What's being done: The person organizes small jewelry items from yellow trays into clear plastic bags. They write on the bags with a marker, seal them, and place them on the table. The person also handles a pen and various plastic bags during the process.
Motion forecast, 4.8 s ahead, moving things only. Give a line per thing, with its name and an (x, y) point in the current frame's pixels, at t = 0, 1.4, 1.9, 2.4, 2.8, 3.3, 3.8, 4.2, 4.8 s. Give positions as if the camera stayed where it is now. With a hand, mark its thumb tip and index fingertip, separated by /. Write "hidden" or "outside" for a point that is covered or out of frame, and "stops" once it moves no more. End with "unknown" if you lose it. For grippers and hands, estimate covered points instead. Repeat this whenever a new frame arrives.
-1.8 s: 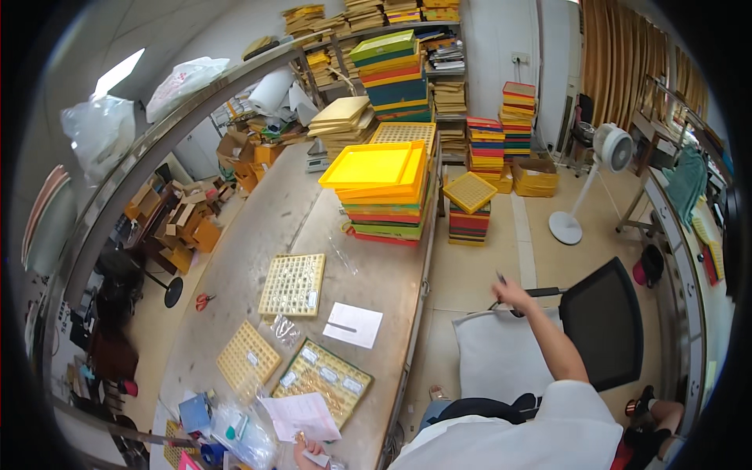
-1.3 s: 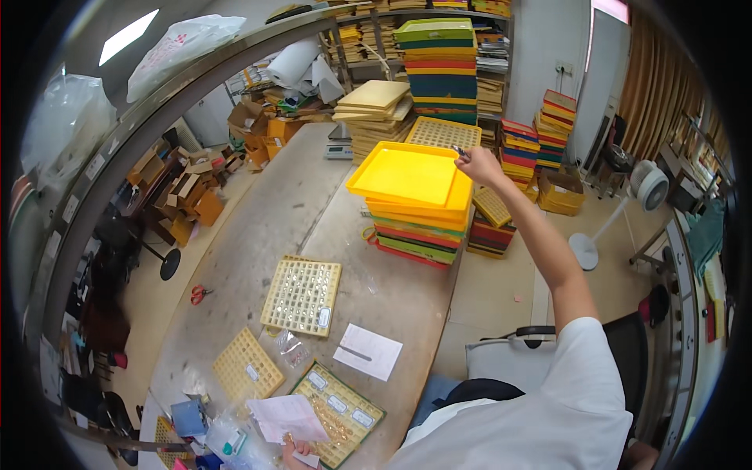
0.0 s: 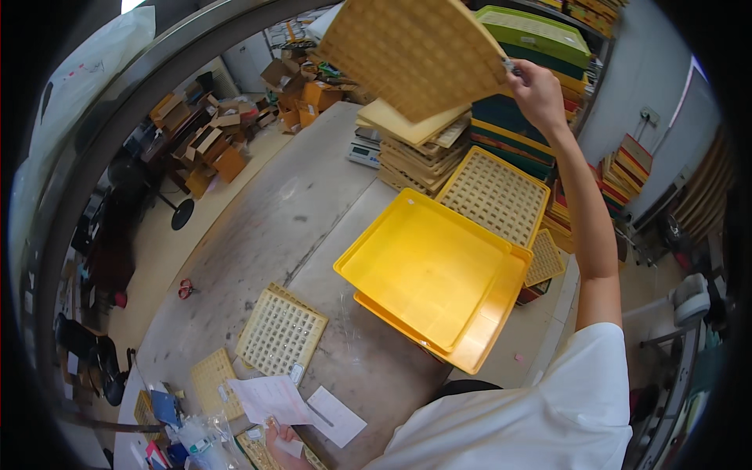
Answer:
gray pen: (509, 66) (495, 216) (491, 226) (489, 226) (489, 224) (497, 203) (482, 135) (555, 190) (578, 170)
beige grid insert: (414, 49) (412, 254) (411, 260) (409, 261) (406, 262) (412, 251) (408, 89) (413, 108) (413, 108)
yellow tray with grid insert: (495, 196) (495, 196) (495, 196) (495, 196) (495, 196) (495, 196) (495, 196) (496, 199) (515, 174)
pink printed order form: (271, 399) (274, 408) (284, 400) (286, 395) (288, 392) (287, 392) (285, 391) (283, 407) (250, 442)
small white handwritten note: (289, 446) (290, 458) (297, 450) (299, 446) (299, 441) (300, 442) (292, 456) (286, 466) outside
left hand: (269, 416)/(272, 418) (266, 430)/(270, 435) (275, 422)/(276, 423) (276, 419)/(279, 420) (273, 414)/(278, 415) (273, 416)/(278, 417) (273, 418)/(277, 418) (278, 432)/(279, 430) (255, 461)/(259, 462)
right hand: (506, 68)/(508, 66) (483, 228)/(487, 219) (487, 237)/(490, 229) (488, 238)/(497, 237) (487, 240)/(492, 240) (496, 217)/(499, 221) (471, 114)/(471, 126) (546, 201)/(556, 205) (573, 172)/(573, 185)

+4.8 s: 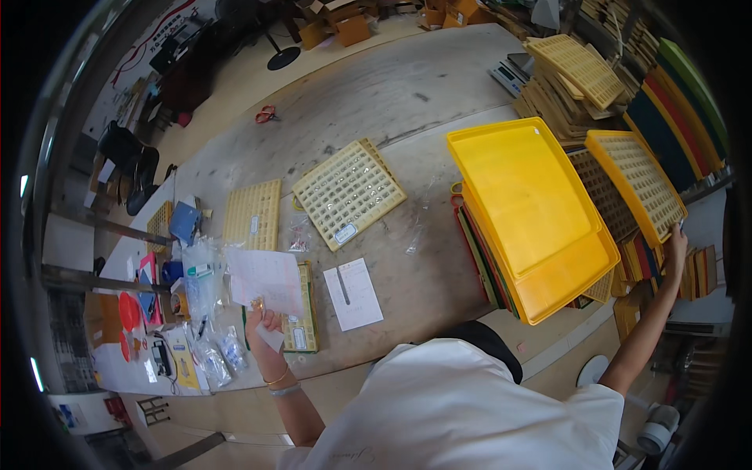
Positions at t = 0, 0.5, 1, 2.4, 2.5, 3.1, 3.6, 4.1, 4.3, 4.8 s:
gray pen: (680, 224) (625, 260) (346, 321) (334, 325) (334, 325) (336, 321) (339, 327) (352, 316) (359, 311) (412, 296)
yellow tray with grid insert: (636, 183) (470, 213) (287, 350) (286, 351) (287, 349) (287, 345) (291, 349) (300, 336) (304, 330) (351, 309)
pink printed order form: (266, 280) (181, 335) (295, 304) (381, 273) stops
small white handwritten note: (270, 337) (220, 395) (291, 359) (324, 340) (321, 336) (410, 311) stops
gold chain bracelet: hidden hidden (265, 337) (298, 329) (295, 328) (295, 324) (303, 328) (316, 330) (337, 343) (430, 286)
small labeled packet of metal parts: hidden hidden (276, 317) (317, 298) (314, 295) (421, 256) stops
left hand: (254, 305)/(258, 307) (187, 361)/(188, 341) (256, 332)/(262, 331) (289, 317)/(280, 308) (287, 313)/(275, 304) (277, 325)/(277, 323) (287, 333)/(284, 323) (301, 346)/(297, 344) (326, 348)/(321, 345) (342, 316)/(341, 315)
right hand: (676, 223)/(670, 232) (606, 258)/(601, 244) (338, 327)/(342, 324) (330, 331)/(332, 325) (330, 332)/(334, 327) (333, 330)/(341, 326) (336, 337)/(342, 331) (348, 322)/(352, 320) (355, 319)/(362, 316) (406, 302)/(407, 296)

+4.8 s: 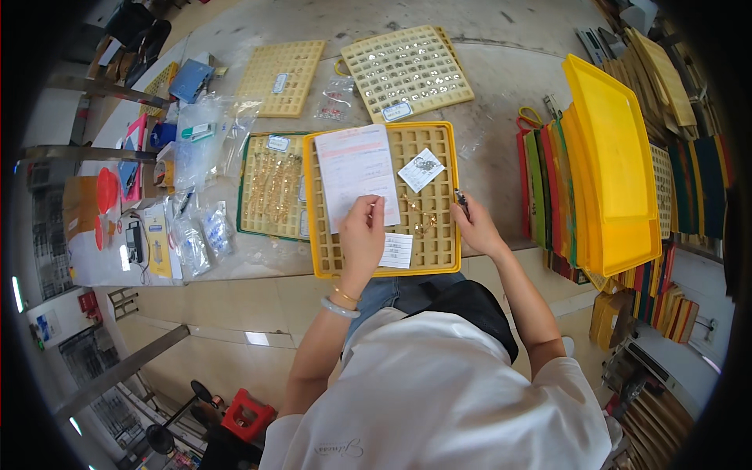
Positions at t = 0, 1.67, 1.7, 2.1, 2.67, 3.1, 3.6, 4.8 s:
gray pen: (462, 203) (508, 202) (509, 204) (516, 205) (515, 223) (420, 266) (399, 268) (400, 265)
yellow tray with grid insert: (382, 200) (447, 191) (449, 192) (455, 194) (443, 182) stops
small white handwritten note: (396, 250) (396, 250) (396, 250) (396, 250) (450, 209) (365, 248) (355, 246) (357, 246)
left hand: (382, 203)/(378, 202) (420, 228)/(422, 220) (419, 228)/(421, 220) (367, 212)/(366, 207) (440, 220)/(433, 212) (358, 256)/(358, 244) (357, 256)/(362, 249) (354, 258)/(360, 249)
right hand: (454, 207)/(454, 202) (503, 199)/(507, 201) (502, 199)/(506, 201) (508, 198)/(511, 200) (508, 211)/(494, 213) (391, 266)/(397, 263) (372, 257)/(383, 256) (373, 253)/(384, 255)

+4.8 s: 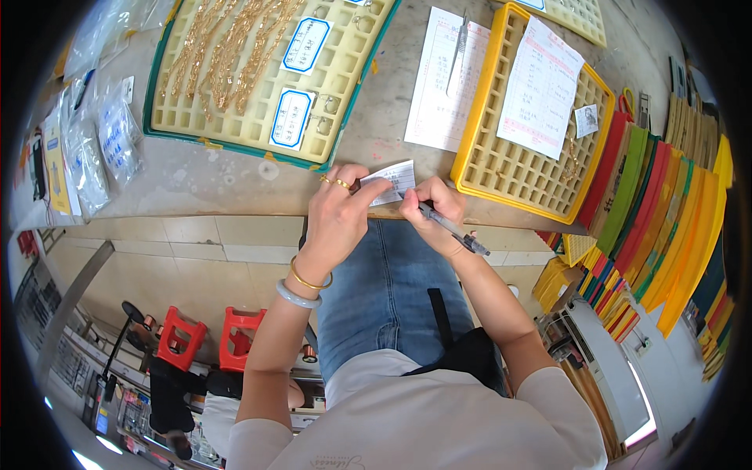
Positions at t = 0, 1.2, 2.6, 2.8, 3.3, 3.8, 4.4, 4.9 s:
gray pen: (449, 227) (452, 229) (567, 179) (581, 198) (567, 210) (557, 217) (524, 188) (547, 190)
pink printed order form: (541, 88) (541, 88) (540, 87) (523, 82) (453, 54) (439, 26) stops
small white handwritten note: (390, 183) (392, 183) (572, 185) stops
gold chain bracelet: (570, 161) (570, 161) (581, 160) (592, 173) (589, 184) (585, 199) (539, 181) (552, 185)
left hand: (364, 194)/(383, 183) (364, 194)/(384, 184) (505, 117)/(495, 86) (499, 110)/(476, 63) (417, 48)/(391, 51) (511, 192)/(525, 158) (499, 164)/(495, 158) (486, 154)/(484, 151)
right hand: (402, 192)/(421, 201) (407, 192)/(422, 199) (571, 168)/(583, 167) (581, 182)/(590, 181) (568, 197)/(578, 194) (557, 200)/(569, 191) (529, 193)/(537, 180) (548, 193)/(557, 182)

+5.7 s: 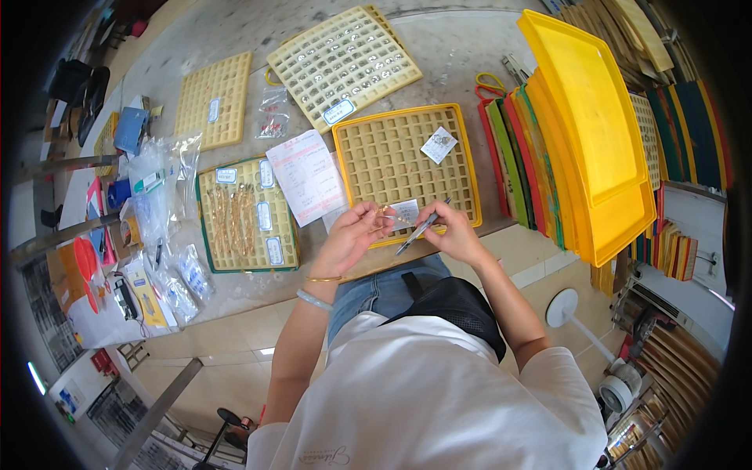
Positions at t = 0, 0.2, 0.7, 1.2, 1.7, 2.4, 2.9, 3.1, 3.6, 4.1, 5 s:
gray pen: (418, 231) (428, 221) (441, 214) (447, 220) (446, 218) (472, 210) (472, 193) (471, 192) (443, 214) (390, 242) (311, 301)
black mesh office chair with gray seat: hidden hidden hidden hidden hidden hidden hidden hidden (338, 347) (358, 352) (346, 350)
left hand: (371, 211)/(381, 208) (373, 217)/(376, 215) (373, 223)/(374, 217) (368, 221)/(369, 219) (371, 222)/(371, 219) (357, 233)/(349, 222) (375, 233)/(368, 223) (373, 236)/(368, 224) (313, 306)/(320, 310) (353, 369)/(353, 368) (328, 337)/(333, 335)
right hand: (427, 228)/(424, 218) (437, 218)/(436, 209) (448, 214)/(449, 205) (450, 213)/(452, 205) (455, 211)/(455, 203) (471, 197)/(483, 197) (477, 186)/(484, 184) (474, 181)/(483, 178) (424, 195)/(433, 198) (361, 233)/(376, 230) (298, 296)/(300, 288)

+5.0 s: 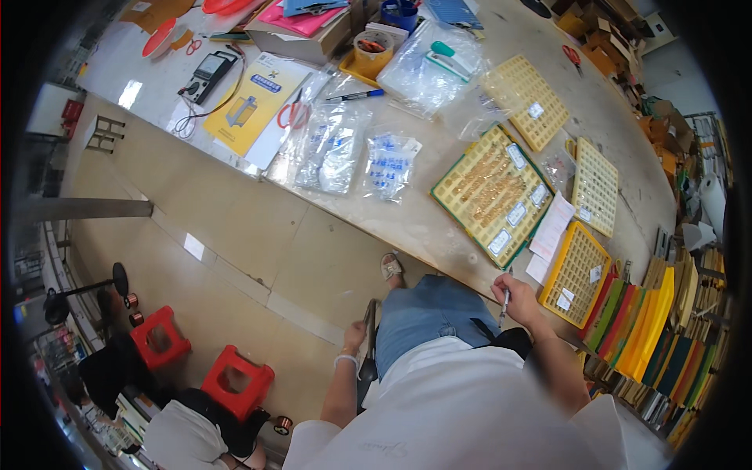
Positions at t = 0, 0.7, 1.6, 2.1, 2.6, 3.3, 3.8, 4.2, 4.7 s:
gray pen: (504, 302) (503, 280) (467, 253) (448, 253) (408, 176) (419, 185) (409, 161) (483, 175) (455, 203)
clear zip bag with blue writing: (389, 168) (385, 175) (378, 170) (378, 181) (349, 200) (367, 208) (354, 204) (357, 201) (386, 179)
clear zip bag with blue writing: hidden (388, 144) (388, 144) (388, 144) (389, 155) (387, 147) (391, 146) (442, 157) (429, 182)
left hand: (362, 322)/(364, 323) (388, 191)/(357, 168) (358, 177)/(365, 178) (357, 180)/(367, 183) (332, 197)/(341, 199) (347, 208)/(358, 209) (333, 207)/(344, 207) (339, 203)/(349, 205) (384, 182)/(385, 177)
right hand: (495, 289)/(500, 285) (498, 261)/(501, 256) (461, 239)/(464, 235) (445, 234)/(447, 230) (408, 175)/(418, 170) (407, 183)/(420, 179) (401, 159)/(415, 152) (458, 171)/(471, 168) (444, 197)/(457, 192)

